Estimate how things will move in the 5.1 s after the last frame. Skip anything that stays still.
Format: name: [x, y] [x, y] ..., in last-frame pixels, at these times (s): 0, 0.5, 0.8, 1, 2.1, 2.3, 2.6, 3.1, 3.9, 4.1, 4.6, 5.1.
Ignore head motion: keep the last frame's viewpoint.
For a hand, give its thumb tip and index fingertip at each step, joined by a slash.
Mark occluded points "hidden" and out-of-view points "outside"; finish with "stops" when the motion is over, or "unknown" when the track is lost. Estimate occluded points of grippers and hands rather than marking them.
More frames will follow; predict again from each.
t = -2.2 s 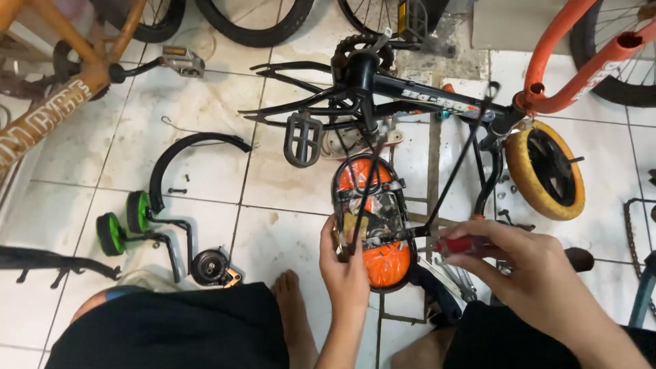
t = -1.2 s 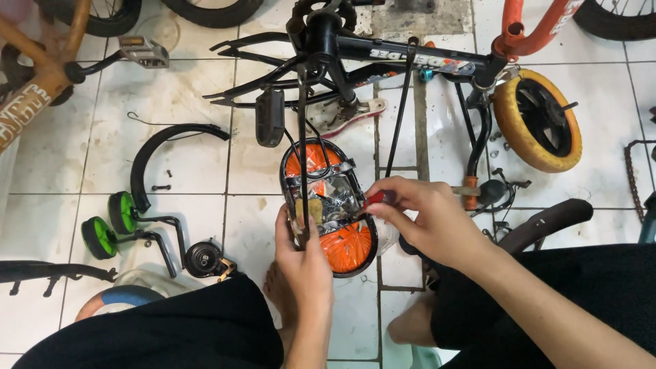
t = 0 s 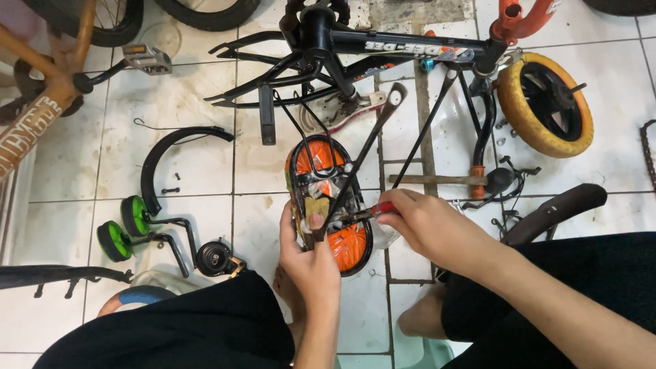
orange padded bicycle rear rack with black struts: [327, 205] [327, 205] [329, 202] [329, 203] [343, 200] [342, 197] [340, 199] [337, 194] [342, 202] [351, 201] [335, 201] [318, 203]
red-handled screwdriver: [375, 210] [374, 217] [369, 223] [358, 221] hidden hidden hidden [374, 231] [387, 218] [378, 196] [390, 223] [372, 246]
left hand: [317, 219]/[295, 202] [317, 216]/[295, 201] [324, 218]/[300, 199] [326, 219]/[301, 198] [351, 217]/[321, 195] [350, 216]/[319, 193] [348, 215]/[318, 192] [343, 213]/[312, 191] [341, 211]/[312, 193] [358, 214]/[323, 193] [338, 211]/[305, 195] [317, 211]/[284, 199]
right hand: [384, 219]/[386, 206] [378, 228]/[382, 218] [367, 233]/[378, 232] [367, 231]/[379, 231] [366, 237]/[374, 243] [367, 236]/[375, 234] [364, 232]/[376, 232] [364, 244]/[366, 225] [377, 220]/[379, 218] [354, 209]/[370, 209] [394, 229]/[391, 228] [376, 261]/[373, 248]

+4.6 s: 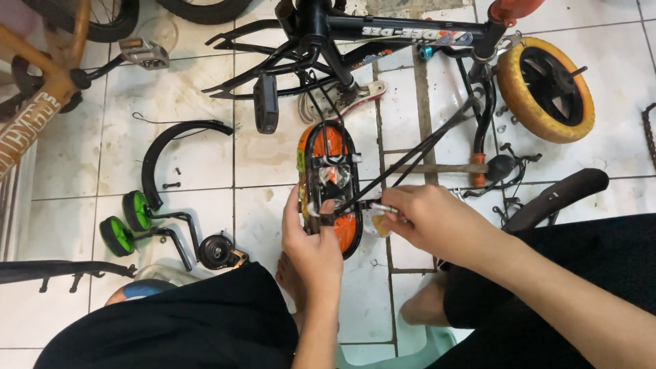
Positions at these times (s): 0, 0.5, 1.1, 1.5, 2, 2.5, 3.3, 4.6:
orange padded bicycle rear rack with black struts: [330, 189] [313, 192] [329, 191] [329, 192] [331, 198] [333, 200] [337, 203] [329, 187]
red-handled screwdriver: [385, 209] [368, 233] [367, 200] [365, 200] [357, 214] hidden hidden [394, 187]
left hand: [333, 198]/[299, 184] [312, 199]/[279, 188] [320, 210]/[297, 197] [322, 212]/[297, 199] [326, 211]/[300, 196] [336, 208]/[308, 192] [340, 209]/[315, 190] [319, 213]/[299, 193]
right hand: [389, 215]/[386, 214] [372, 247]/[369, 235] [375, 196]/[385, 202] [373, 191]/[382, 199] [366, 215]/[382, 213] [370, 226]/[380, 226] [385, 217]/[386, 218] [385, 198]/[391, 184]

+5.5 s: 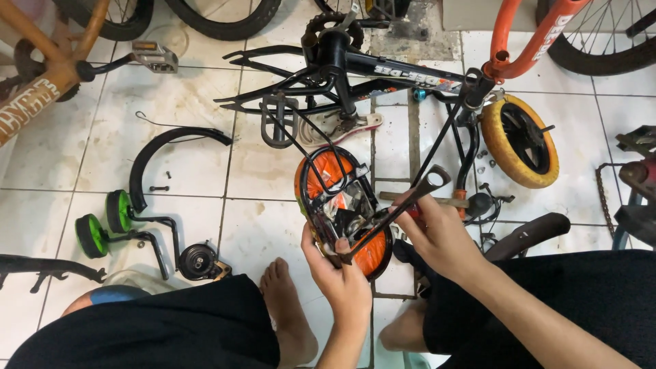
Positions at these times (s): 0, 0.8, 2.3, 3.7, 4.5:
orange padded bicycle rear rack with black struts: [343, 211] [348, 209] [389, 213] [347, 213] [353, 219]
red-handled screwdriver: [406, 209] [399, 221] [399, 237] [417, 219] [413, 225]
left hand: [341, 240]/[315, 221] [357, 244]/[326, 222] [391, 258]/[363, 231] [338, 246]/[316, 222] [290, 219]/[326, 198]
right hand: [399, 216]/[396, 207] [388, 226]/[401, 230] [392, 246]/[398, 244] [398, 218]/[394, 194] [402, 224]/[383, 206]

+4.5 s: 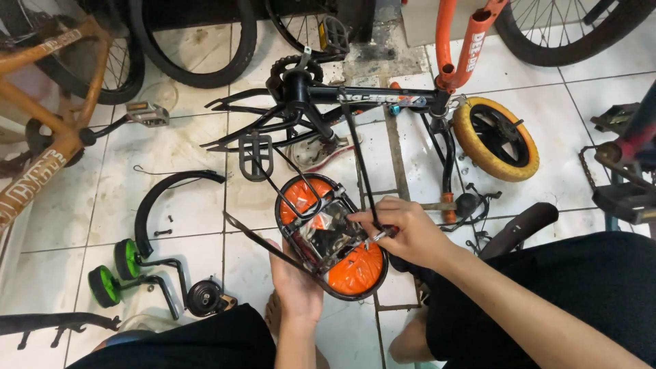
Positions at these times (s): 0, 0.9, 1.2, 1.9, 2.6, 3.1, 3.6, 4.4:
orange padded bicycle rear rack with black struts: [330, 235] [293, 244] [297, 246] [295, 249] [303, 246] [310, 245] [304, 243] [317, 246]
red-handled screwdriver: [381, 235] [360, 243] [352, 241] [352, 234] [356, 237] [358, 237] [351, 239] [351, 241]
left hand: [268, 244]/[303, 218] [294, 252]/[286, 252] [304, 257]/[291, 253] [304, 258]/[282, 242] [315, 256]/[302, 257] [323, 255]/[308, 256] [316, 257]/[306, 259] [331, 259]/[316, 266]
right hand: [371, 235]/[351, 221] [368, 251]/[354, 248] [361, 244]/[350, 250] [363, 235]/[348, 238] [354, 249]/[347, 246] [352, 249]/[352, 246] [346, 248]/[354, 241] [351, 243]/[377, 253]

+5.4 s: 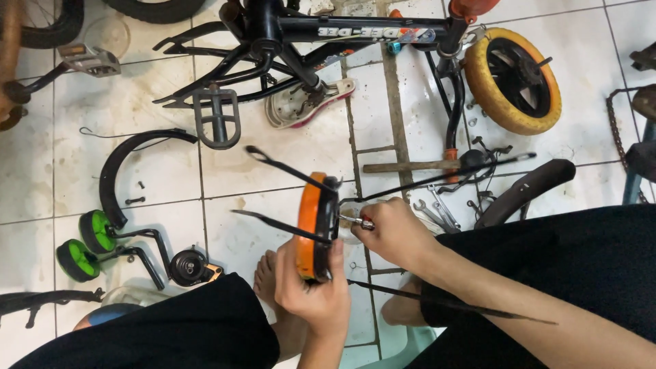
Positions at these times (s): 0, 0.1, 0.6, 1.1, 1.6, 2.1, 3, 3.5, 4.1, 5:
orange padded bicycle rear rack with black struts: [318, 227] [315, 227] [304, 227] [283, 233] [292, 238] [282, 235] [286, 239] [292, 241] [341, 247] [323, 236]
left hand: [339, 239]/[316, 235] [334, 240]/[315, 240] [310, 238]/[300, 240] [268, 263]/[277, 259] [291, 270]/[286, 265] [283, 266]/[274, 260] [298, 272]/[274, 259] [305, 274]/[294, 263] [342, 259]/[324, 239] [334, 259]/[319, 251]
right hand: [362, 231]/[372, 232] [361, 228]/[367, 225] [355, 229]/[362, 221] [344, 232]/[345, 218] [341, 227]/[346, 228] [355, 236]/[342, 213] [344, 228]/[343, 223] [352, 217]/[344, 229] [368, 256]/[380, 256] [356, 232]/[369, 239]

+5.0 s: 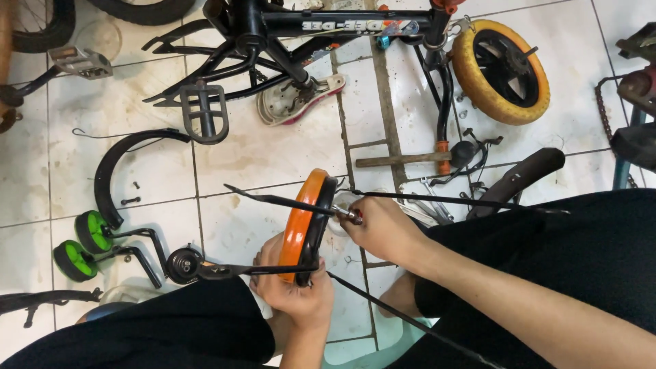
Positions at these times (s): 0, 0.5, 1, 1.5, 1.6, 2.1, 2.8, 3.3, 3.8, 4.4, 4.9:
orange padded bicycle rear rack with black struts: [309, 227] [288, 213] [294, 210] [289, 211] [287, 209] [293, 207] [299, 213] [296, 215] [297, 216] [300, 219] [302, 218]
red-handled screwdriver: [348, 215] [354, 223] [322, 231] [316, 234] [313, 233] [311, 236] [319, 244] [325, 249] [315, 246] stops
left hand: [320, 249]/[306, 242] [281, 217]/[263, 213] [305, 224]/[277, 214] [301, 231]/[271, 218] [297, 232]/[269, 218] [303, 231]/[277, 219] [304, 243]/[282, 221] [308, 243]/[279, 222] [301, 250]/[279, 222] [302, 253]/[283, 222] [311, 255]/[280, 228]
right hand: [346, 224]/[359, 231] [355, 245]/[358, 240] [317, 244]/[308, 230] [325, 239]/[320, 249] [325, 238]/[319, 248] [325, 240]/[326, 252] [318, 252]/[334, 267] [310, 256]/[324, 263] [318, 254]/[337, 252] [322, 259]/[335, 266] [343, 252]/[352, 249]

